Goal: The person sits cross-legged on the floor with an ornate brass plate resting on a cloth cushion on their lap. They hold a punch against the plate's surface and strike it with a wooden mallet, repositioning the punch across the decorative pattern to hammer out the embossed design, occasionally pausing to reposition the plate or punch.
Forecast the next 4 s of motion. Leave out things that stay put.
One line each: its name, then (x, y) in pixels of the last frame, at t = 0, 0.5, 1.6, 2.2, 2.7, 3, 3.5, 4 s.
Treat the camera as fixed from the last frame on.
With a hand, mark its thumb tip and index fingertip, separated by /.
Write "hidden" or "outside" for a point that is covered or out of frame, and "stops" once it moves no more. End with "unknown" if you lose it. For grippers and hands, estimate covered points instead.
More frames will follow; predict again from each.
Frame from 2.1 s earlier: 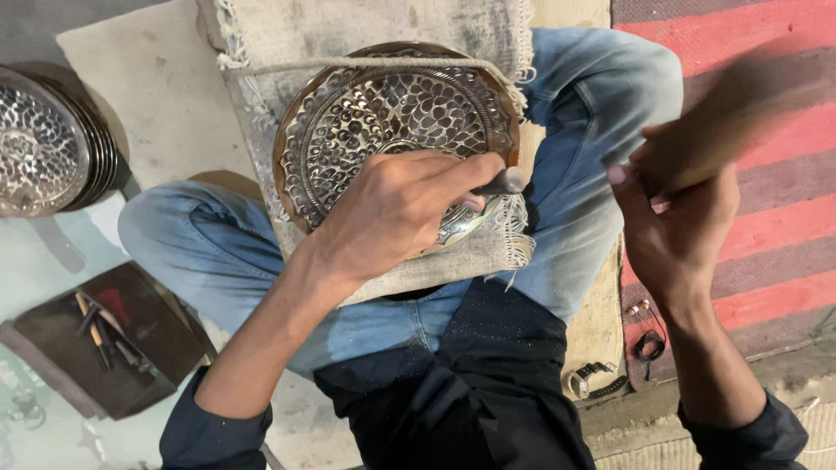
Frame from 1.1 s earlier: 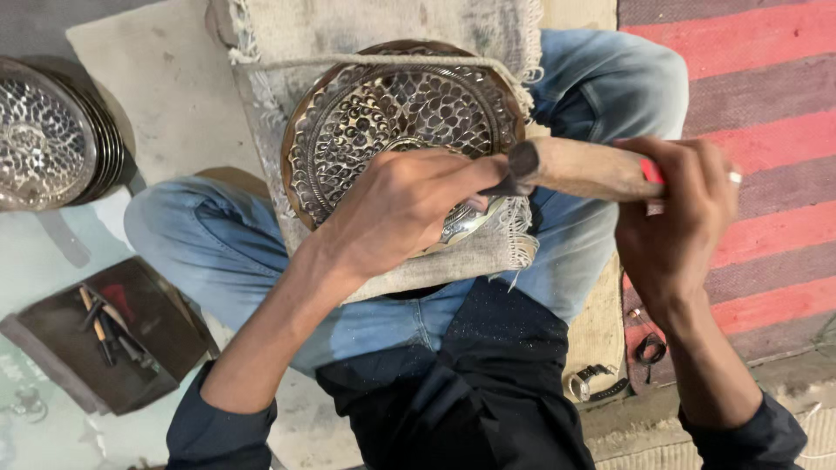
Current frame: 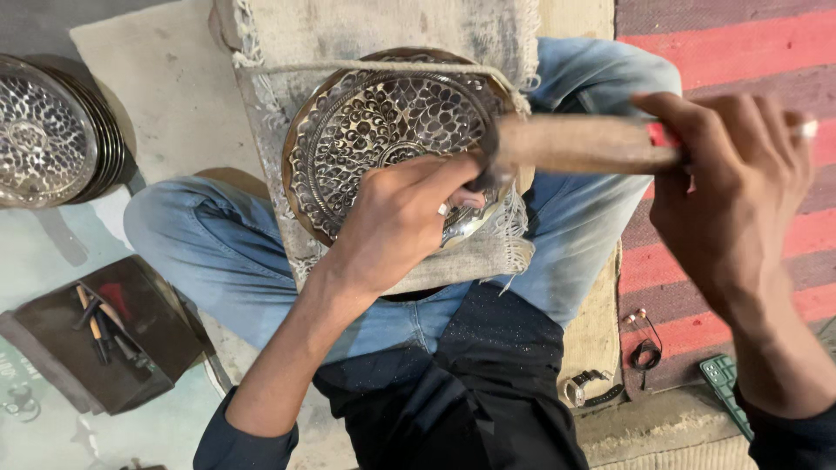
wooden mallet with red tape: (594, 144) (663, 115) (729, 68) (599, 140) (800, 52) (651, 79) (719, 21) (588, 97)
steel punch: (483, 178) (486, 174) (493, 174) (493, 175) (456, 166) (457, 180) (450, 178) (450, 180)
left hand: (453, 181)/(487, 159) (446, 186)/(485, 153) (447, 186)/(486, 151) (445, 181)/(482, 160) (455, 177)/(464, 143) (449, 189)/(453, 158) (442, 194)/(446, 159) (445, 188)/(446, 155)
right hand: (668, 140)/(702, 88) (675, 134)/(721, 81) (639, 135)/(656, 115) (623, 142)/(639, 118) (699, 119)/(736, 68) (704, 89)/(740, 32) (683, 61)/(672, 45) (686, 54)/(682, 19)

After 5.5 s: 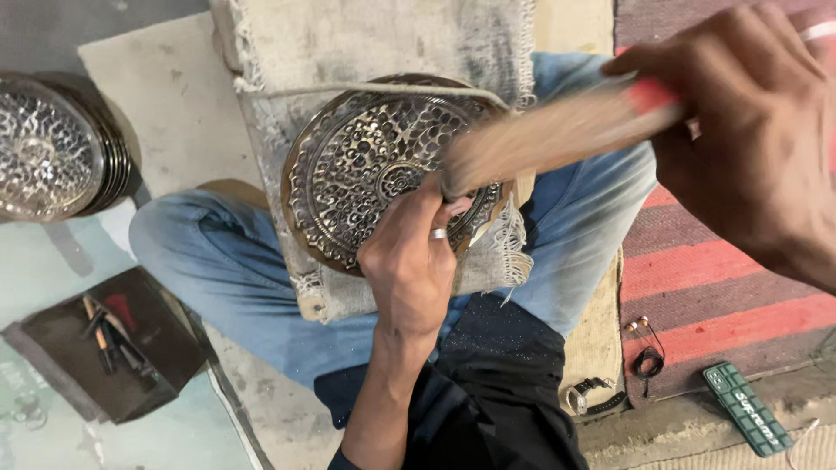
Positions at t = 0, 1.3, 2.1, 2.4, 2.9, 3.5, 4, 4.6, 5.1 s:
wooden mallet with red tape: (571, 131) (714, 38) (753, 22) (584, 95) (558, 123) (549, 127) (591, 95) (546, 129) (634, 72)
steel punch: (448, 193) (435, 184) (439, 183) (439, 183) (444, 191) (445, 192) (450, 182) (451, 190) (432, 201)
left hand: (439, 206)/(449, 176) (442, 190)/(440, 173) (442, 189)/(441, 170) (439, 196)/(439, 169) (443, 193)/(439, 168) (439, 196)/(440, 169) (435, 201)/(441, 168) (435, 200)/(445, 165) (438, 193)/(439, 177)
right hand: (645, 106)/(648, 64) (673, 97)/(716, 37) (665, 74)/(688, 22) (682, 67)/(681, 26) (653, 72)/(629, 42) (646, 93)/(633, 53) (638, 93)/(620, 58) (622, 104)/(613, 88) (649, 110)/(660, 80)

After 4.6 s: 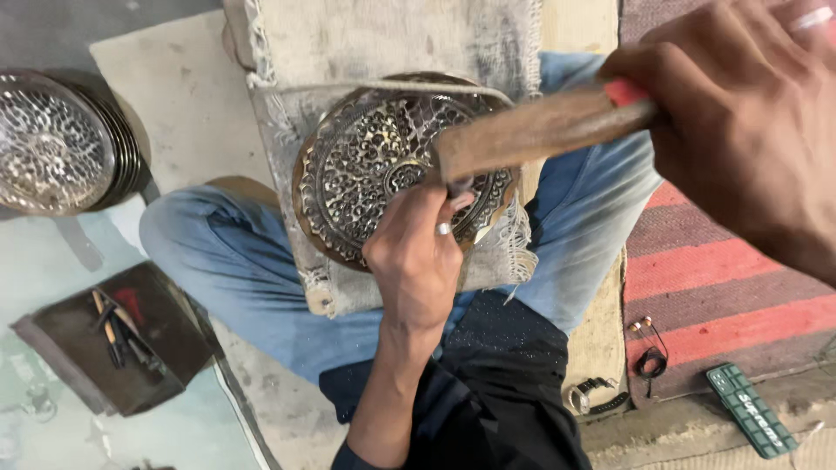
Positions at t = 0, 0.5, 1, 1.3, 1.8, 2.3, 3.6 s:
wooden mallet with red tape: (551, 128) (640, 72) (628, 31) (578, 101) (557, 89) (562, 65) (553, 94)
steel punch: (456, 188) (437, 199) (419, 190) (421, 188) stops
left hand: (440, 197)/(451, 163) (443, 191)/(444, 174) (437, 191)/(431, 182) stops
right hand: (628, 103)/(619, 87) (654, 110)/(666, 80) (696, 86)/(709, 74) (693, 77)/(698, 54) (684, 43)/(656, 5) (643, 61)/(614, 18) (636, 84)/(640, 26)

